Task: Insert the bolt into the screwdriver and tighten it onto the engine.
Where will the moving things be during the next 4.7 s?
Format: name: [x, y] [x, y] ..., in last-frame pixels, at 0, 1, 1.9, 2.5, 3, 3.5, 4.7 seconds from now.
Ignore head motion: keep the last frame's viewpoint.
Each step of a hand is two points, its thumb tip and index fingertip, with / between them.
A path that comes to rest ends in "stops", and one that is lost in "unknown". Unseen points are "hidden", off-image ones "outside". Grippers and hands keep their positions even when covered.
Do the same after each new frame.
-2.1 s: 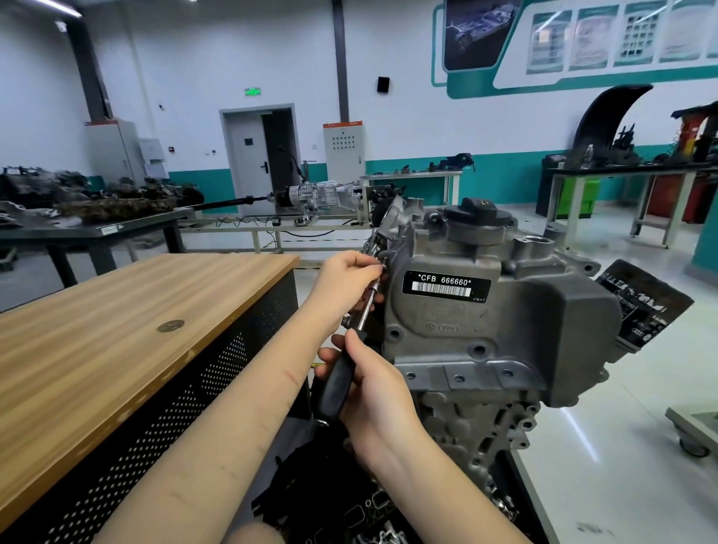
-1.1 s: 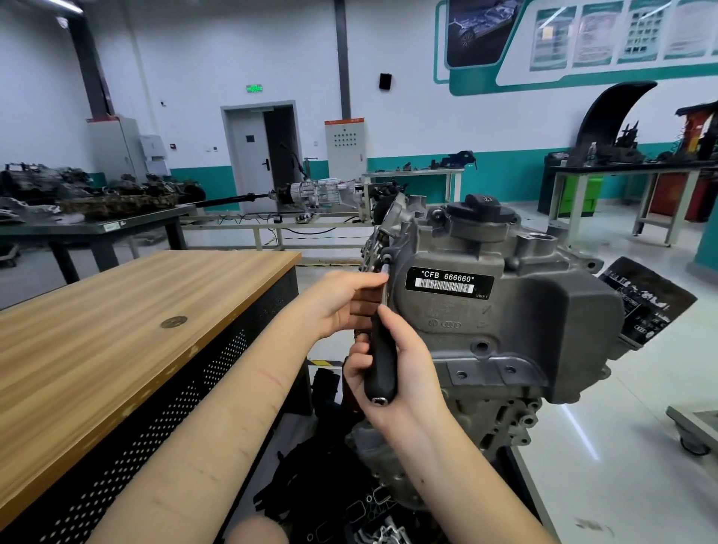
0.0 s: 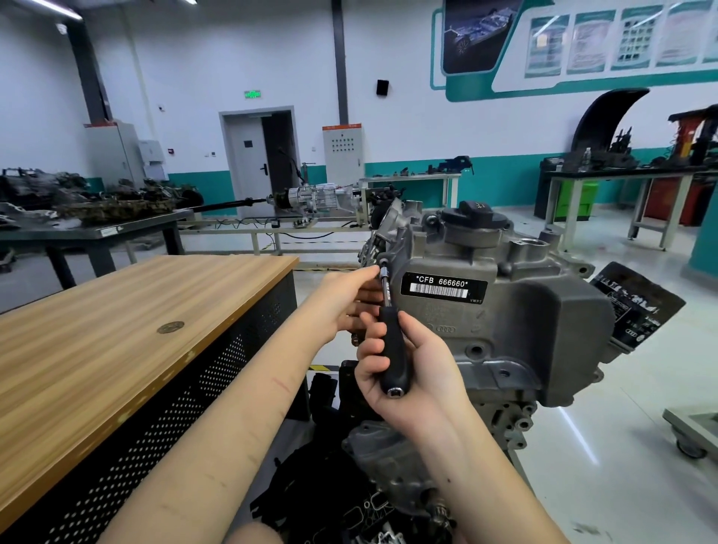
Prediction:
black-handled socket screwdriver: [389, 328] [385, 334] [390, 340] [381, 336] [373, 330] [376, 330] [387, 328]
left hand: [378, 266]/[383, 285] [384, 252]/[384, 267] [385, 251]/[386, 273] [392, 250]/[383, 268] [389, 252]/[383, 270] [388, 253]/[382, 270] [385, 267]/[387, 275]
right hand: [386, 309]/[361, 315] [380, 317]/[354, 325] [387, 326]/[359, 334] [379, 319]/[359, 327] [368, 313]/[349, 319] [370, 313]/[351, 322] [386, 309]/[364, 320]

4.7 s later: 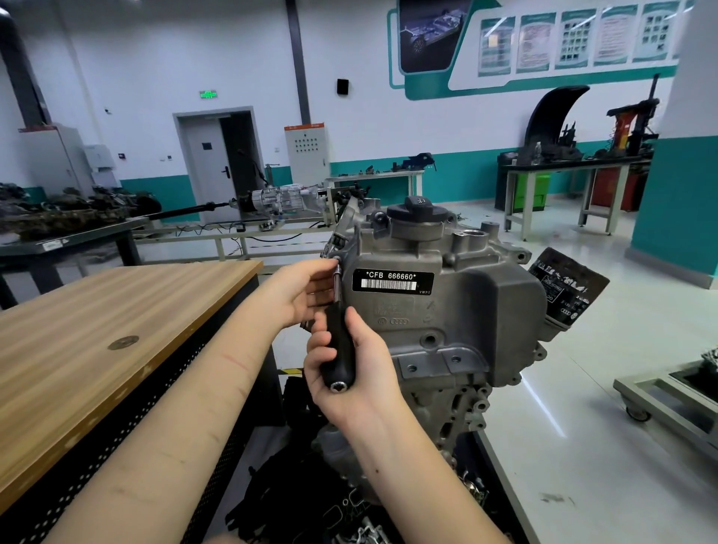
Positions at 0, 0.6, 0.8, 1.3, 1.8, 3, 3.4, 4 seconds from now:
black-handled socket screwdriver: [338, 325] [337, 328] [327, 347] [318, 363] [116, 381] [87, 442] [85, 448] [94, 435]
left hand: [339, 265]/[341, 273] [342, 257]/[343, 270] [342, 256]/[340, 269] [293, 249]/[306, 281] outside outside outside outside
right hand: [337, 306]/[313, 318] [335, 314]/[313, 326] [325, 335]/[300, 349] [317, 350]/[291, 364] [109, 376]/[87, 391] [80, 448]/[63, 460] [72, 460]/[61, 468] [79, 453]/[72, 447]

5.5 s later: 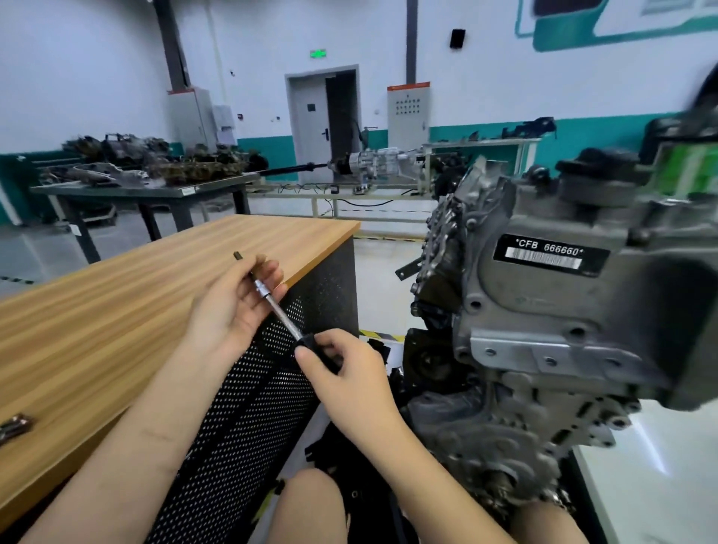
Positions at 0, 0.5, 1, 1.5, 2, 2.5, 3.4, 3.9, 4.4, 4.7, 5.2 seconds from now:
black-handled socket screwdriver: [309, 343] [512, 277] [629, 297] outside outside outside outside outside outside outside outside
short dark bolt: [241, 260] [461, 121] [629, 121] [679, 206] [680, 205] [669, 198] [652, 186] [649, 186] [645, 186] hidden hidden
left hand: [257, 257]/[267, 257] [484, 128]/[490, 138] [627, 131]/[630, 104] [704, 206]/[696, 190] outside/[700, 203] outside/[701, 193] [696, 136]/[678, 199] [696, 135]/[670, 201] [677, 158]/[669, 191] [676, 165]/[699, 156] [692, 220]/[707, 199]
right hand: [294, 344]/[293, 343] [494, 275]/[493, 283] [617, 292]/[608, 308] outside/[683, 318] outside/[709, 291] outside outside outside outside outside/[702, 212] outside/[717, 252]

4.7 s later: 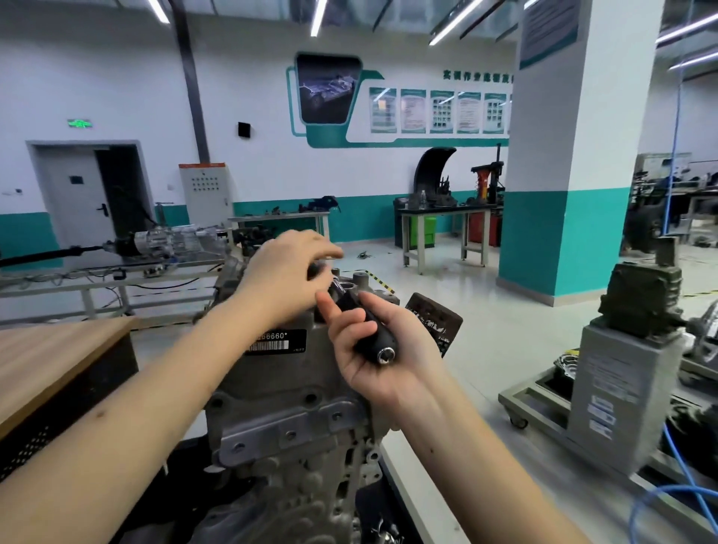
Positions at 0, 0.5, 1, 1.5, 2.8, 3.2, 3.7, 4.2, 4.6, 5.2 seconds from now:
black-handled socket screwdriver: [357, 312] [361, 308] [367, 304] [378, 315] [376, 313] [372, 320] [369, 315] [377, 317] [381, 318] [357, 318]
left hand: [328, 262]/[344, 253] [340, 301]/[347, 284] [343, 303]/[346, 277] [363, 310]/[368, 296] [371, 322]/[381, 283] [366, 318]/[378, 261] [359, 320]/[382, 271] [372, 324]/[386, 283] [379, 314]/[392, 282] [369, 305]/[368, 263]
right hand: [349, 293]/[317, 305] [379, 285]/[334, 330] [361, 323]/[383, 309] [388, 342]/[373, 301] [350, 317]/[371, 305] [373, 345]/[355, 301] [353, 346]/[355, 292] [347, 346]/[361, 299] [356, 322]/[365, 300] [365, 354]/[370, 321]

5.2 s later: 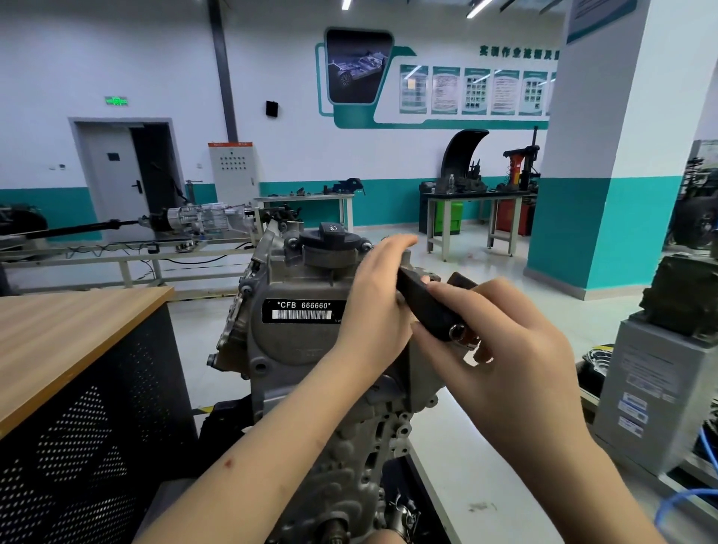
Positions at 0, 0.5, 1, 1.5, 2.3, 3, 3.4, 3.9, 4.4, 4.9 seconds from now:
black-handled socket screwdriver: [413, 288] [419, 278] [283, 285] outside outside outside outside outside outside outside
left hand: [417, 279]/[416, 237] [408, 274]/[383, 209] [226, 201]/[221, 199] outside outside outside outside outside outside outside
right hand: [420, 324]/[425, 293] [439, 327]/[459, 286] [303, 349]/[319, 317] outside outside outside outside outside outside outside

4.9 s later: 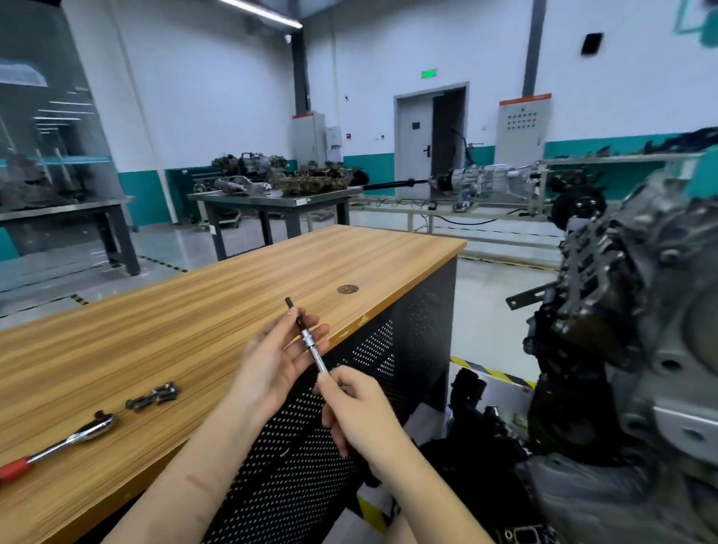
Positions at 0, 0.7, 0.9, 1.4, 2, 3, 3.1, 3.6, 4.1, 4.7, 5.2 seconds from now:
black-handled socket screwdriver: [326, 377] [547, 457] [555, 474] [543, 500] outside outside outside outside outside outside outside
short dark bolt: [292, 306] [520, 342] [529, 354] [522, 374] [573, 495] [639, 469] [639, 469] [636, 465] [644, 495] [639, 507] [628, 506]
left hand: [299, 311]/[310, 314] [528, 349]/[540, 359] [533, 360]/[548, 372] [528, 378]/[541, 391] [580, 504]/[595, 520] [643, 472]/[659, 498] [642, 472]/[658, 501] [640, 469]/[656, 495] [651, 496]/[673, 530] [678, 517]/[674, 538] [676, 522]/outside
right hand: [315, 373]/[313, 399] [532, 440]/[535, 481] [539, 455]/[540, 498] [528, 475]/[521, 511] outside outside outside outside [653, 535]/[626, 539] outside outside

